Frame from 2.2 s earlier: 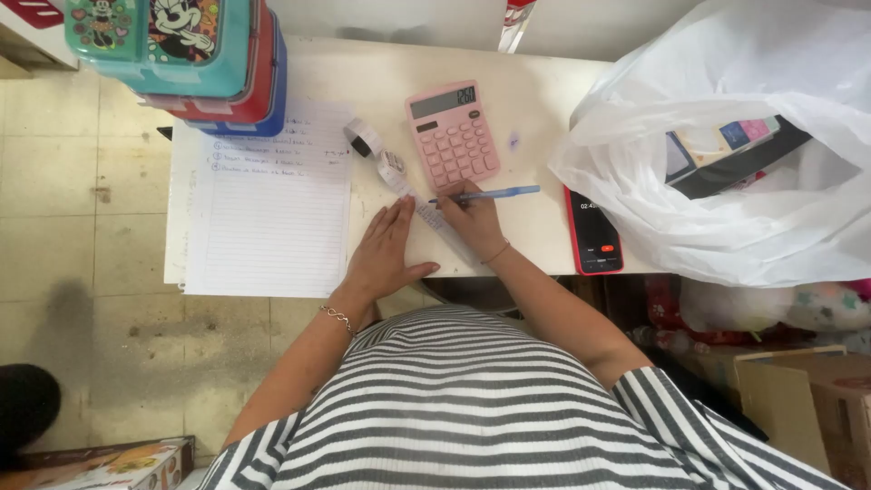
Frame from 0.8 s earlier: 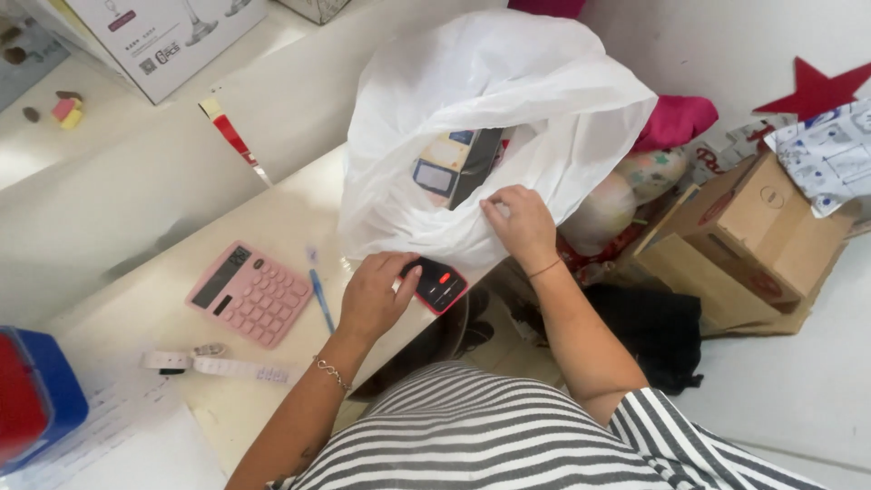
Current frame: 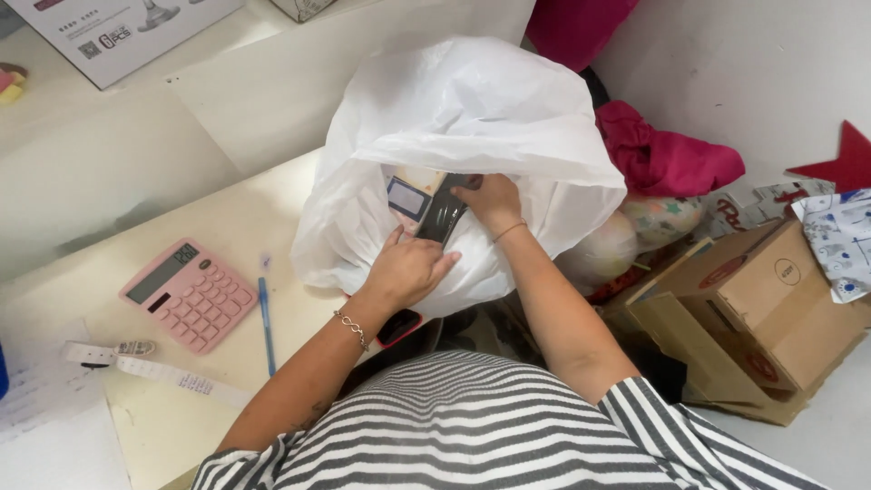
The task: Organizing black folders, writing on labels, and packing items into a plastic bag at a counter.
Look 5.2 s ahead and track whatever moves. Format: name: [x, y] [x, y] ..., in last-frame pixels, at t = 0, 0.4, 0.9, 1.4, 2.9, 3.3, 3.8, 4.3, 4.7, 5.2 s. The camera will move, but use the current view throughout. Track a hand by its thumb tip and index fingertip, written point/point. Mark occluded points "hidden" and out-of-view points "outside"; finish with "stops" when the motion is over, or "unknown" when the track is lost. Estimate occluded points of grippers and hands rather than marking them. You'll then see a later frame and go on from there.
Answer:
roll of white price labels: [152, 370] [152, 370] [152, 370] [152, 370] [152, 370] [152, 370] [151, 370] [149, 369] [154, 353] [114, 368]
plastic-wrapped black folder with map: [446, 207] [448, 207] [449, 204] [433, 229] [104, 355] outside [9, 377] [281, 237] [276, 238] [243, 289]
white plastic bag: [460, 174] [466, 176] [465, 174] [452, 204] stops
left hand: [458, 255]/[443, 259] [442, 268]/[416, 250] [445, 262]/[402, 204] [293, 296]/[325, 265] outside outside outside [101, 401]/[104, 380] [183, 388]/[180, 374] [120, 414]/[122, 405]
right hand: [451, 189]/[467, 188] [468, 159]/[480, 169] [519, 139]/[510, 148] [520, 251]/[586, 207] [202, 409]/[215, 357] outside [219, 365]/[212, 314] [352, 250]/[361, 210] [350, 254]/[354, 216] [319, 298]/[327, 256]

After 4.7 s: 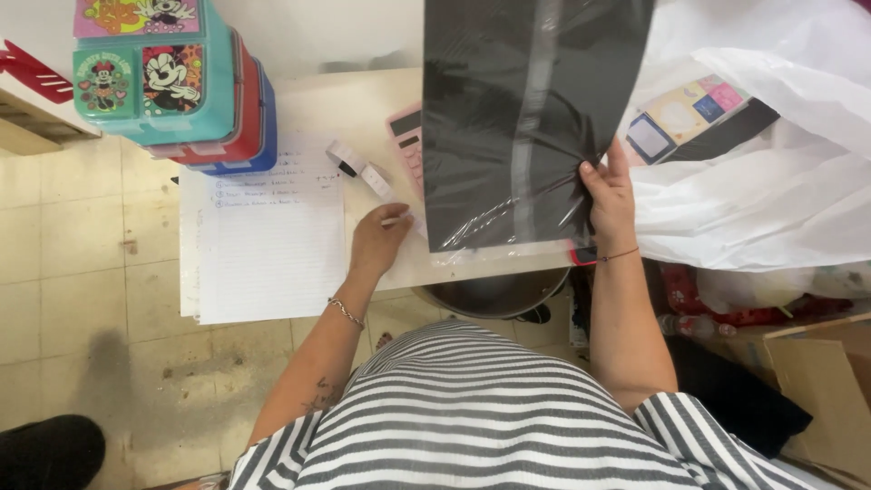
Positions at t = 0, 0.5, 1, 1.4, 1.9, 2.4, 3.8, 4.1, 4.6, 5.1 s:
roll of white price labels: [378, 182] [355, 180] [371, 189] [363, 190] [364, 183] [367, 181] [359, 175] stops
plastic-wrapped black folder with map: [528, 120] [468, 157] [464, 160] [464, 160] [464, 160] [464, 160] [464, 160] [464, 160] [464, 162] [466, 179]
left hand: [411, 218]/[404, 207] [363, 216]/[365, 210] [383, 238]/[366, 211] [377, 239]/[371, 221] [379, 235]/[382, 204] [374, 231]/[376, 208] [498, 237]/[501, 220] [510, 255]/[515, 238] [433, 190]/[390, 156] [415, 179]/[410, 147]
right hand: [592, 160]/[616, 125] [532, 192]/[556, 157] [408, 238]/[406, 230] [385, 234]/[385, 227] [388, 230]/[390, 226] [398, 208]/[403, 204] [498, 234]/[502, 228] [556, 227]/[552, 233] [523, 221]/[537, 186] [545, 205]/[577, 173]

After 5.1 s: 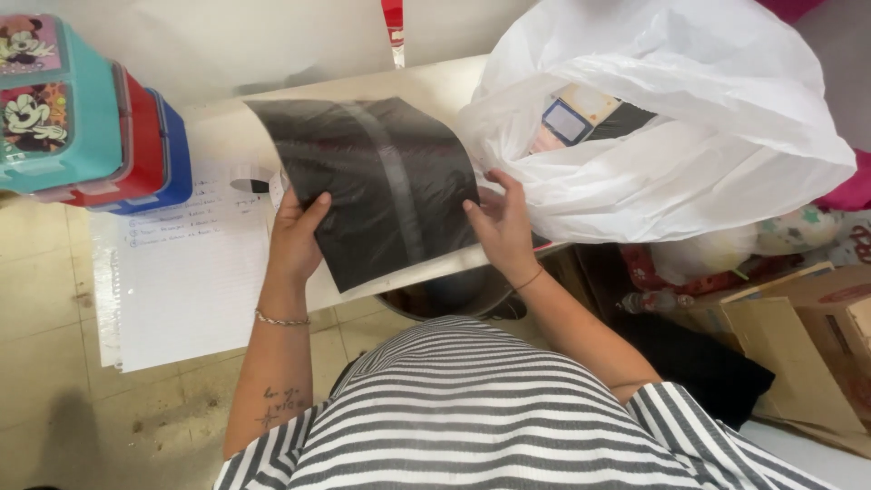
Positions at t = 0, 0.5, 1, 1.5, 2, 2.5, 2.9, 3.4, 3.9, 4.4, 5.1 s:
roll of white price labels: [269, 184] [269, 184] [269, 184] [269, 184] [269, 184] [269, 184] [269, 184] [269, 184] [277, 206] [267, 212] [252, 216]
plastic-wrapped black folder with map: [384, 188] [392, 180] [400, 194] [408, 194] [362, 204] [54, 185] [19, 116] [17, 107] stops
left hand: [329, 194]/[319, 162] [333, 217]/[332, 192] [340, 227]/[338, 199] [346, 232]/[346, 206] [310, 253]/[309, 226] [36, 282]/[11, 264] outside outside [260, 245]/[271, 239] [290, 242]/[296, 232] [289, 248]/[295, 234]
right hand: [467, 204]/[494, 169] [493, 144]/[508, 127] [472, 100]/[480, 111] [470, 99]/[487, 116] [444, 110]/[444, 85] [255, 236]/[257, 204] [196, 108]/[196, 66] [203, 96]/[221, 92] [293, 233]/[309, 218] [298, 252]/[307, 228] [297, 245]/[295, 233]

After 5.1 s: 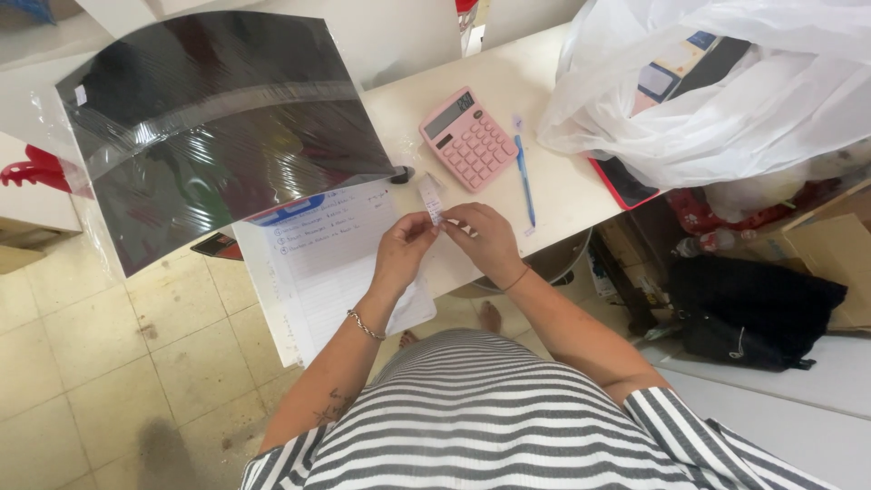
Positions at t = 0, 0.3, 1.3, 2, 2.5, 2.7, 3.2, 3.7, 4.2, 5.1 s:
plastic-wrapped black folder with map: [222, 128] [222, 128] [222, 128] [222, 128] [235, 132] [252, 161] [274, 253] [281, 263] [297, 275] [310, 257]
left hand: [438, 229]/[436, 216] [435, 230]/[432, 218] [434, 228]/[430, 216] [345, 226]/[337, 208] [71, 290]/[138, 224] [6, 312]/[95, 232] [193, 259]/[180, 224] [227, 266]/[213, 230] [261, 270]/[252, 238] [237, 236]/[231, 216]
right hand: [444, 225]/[442, 214] [442, 226]/[441, 216] [443, 225]/[445, 215] [408, 169]/[408, 162] [398, 155]/[392, 129] [430, 158]/[425, 134] [450, 178]/[453, 141] [254, 219]/[246, 208] [253, 211]/[250, 203] [294, 195]/[286, 182]

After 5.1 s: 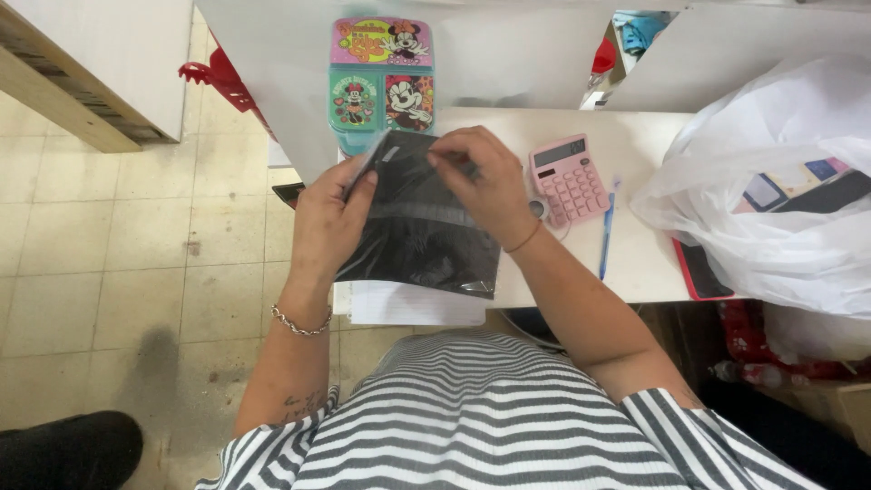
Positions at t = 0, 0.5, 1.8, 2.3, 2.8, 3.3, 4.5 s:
plastic-wrapped black folder with map: [415, 218] [412, 249] [424, 262] [424, 262] [424, 262] [424, 262] [413, 267]
left hand: [377, 172]/[378, 155] [336, 209]/[328, 189] [547, 241]/[543, 233] [548, 247]/[555, 240] [563, 243]/[548, 240] [453, 253]/[449, 244] [313, 220]/[321, 216]
right hand: [431, 158]/[433, 145] [562, 220]/[579, 228] [547, 246]/[550, 232] [566, 243]/[565, 236] [562, 243]/[568, 242] [466, 238]/[465, 233] [354, 218]/[357, 213]

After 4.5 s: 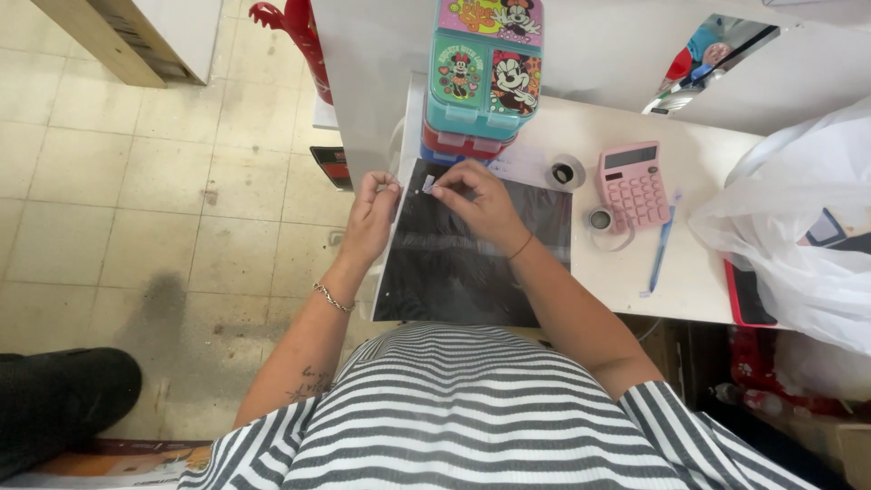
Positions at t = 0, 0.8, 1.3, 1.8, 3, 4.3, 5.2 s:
left hand: [389, 186]/[396, 184] [393, 188]/[400, 186] [394, 185]/[401, 183] [394, 184]/[401, 184] [392, 183]/[398, 183] [625, 246]/[616, 236] [636, 245]/[629, 237]
right hand: [433, 191]/[435, 186] [436, 183]/[436, 180] [436, 181]/[439, 180] [435, 179]/[441, 178] [445, 169]/[470, 175] [647, 259]/[649, 252] [668, 248]/[670, 238]

